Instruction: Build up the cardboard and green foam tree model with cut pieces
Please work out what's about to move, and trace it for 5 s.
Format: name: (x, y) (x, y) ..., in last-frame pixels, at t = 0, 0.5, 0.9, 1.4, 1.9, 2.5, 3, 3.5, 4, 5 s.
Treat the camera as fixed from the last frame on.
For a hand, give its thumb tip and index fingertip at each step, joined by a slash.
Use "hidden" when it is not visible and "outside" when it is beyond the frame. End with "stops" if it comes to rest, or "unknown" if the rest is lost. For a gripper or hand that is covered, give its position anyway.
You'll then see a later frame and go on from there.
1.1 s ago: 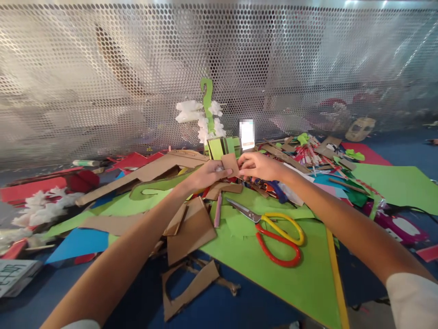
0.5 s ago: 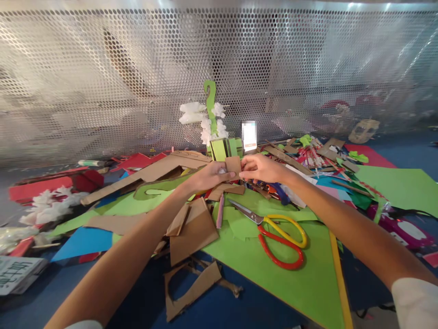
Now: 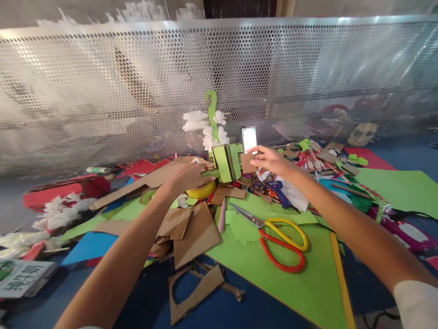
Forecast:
pink pen: (222, 215) (222, 215) (222, 215) (222, 215) (222, 215) (222, 215) (221, 218) (268, 172) (266, 177) (266, 180)
left hand: (212, 176)/(204, 171) (212, 178)/(214, 171) (212, 178)/(212, 172) (211, 178)/(211, 172) (214, 177)/(212, 152) (229, 181)/(234, 160) (231, 181)/(239, 156) stops
right hand: (250, 163)/(247, 155) (253, 164)/(251, 152) (244, 163)/(243, 156) (242, 160)/(241, 154) (241, 161)/(239, 155) (242, 159)/(243, 154) (223, 219)/(219, 222) (259, 171)/(255, 171) (257, 175)/(251, 174) (257, 176)/(252, 175)

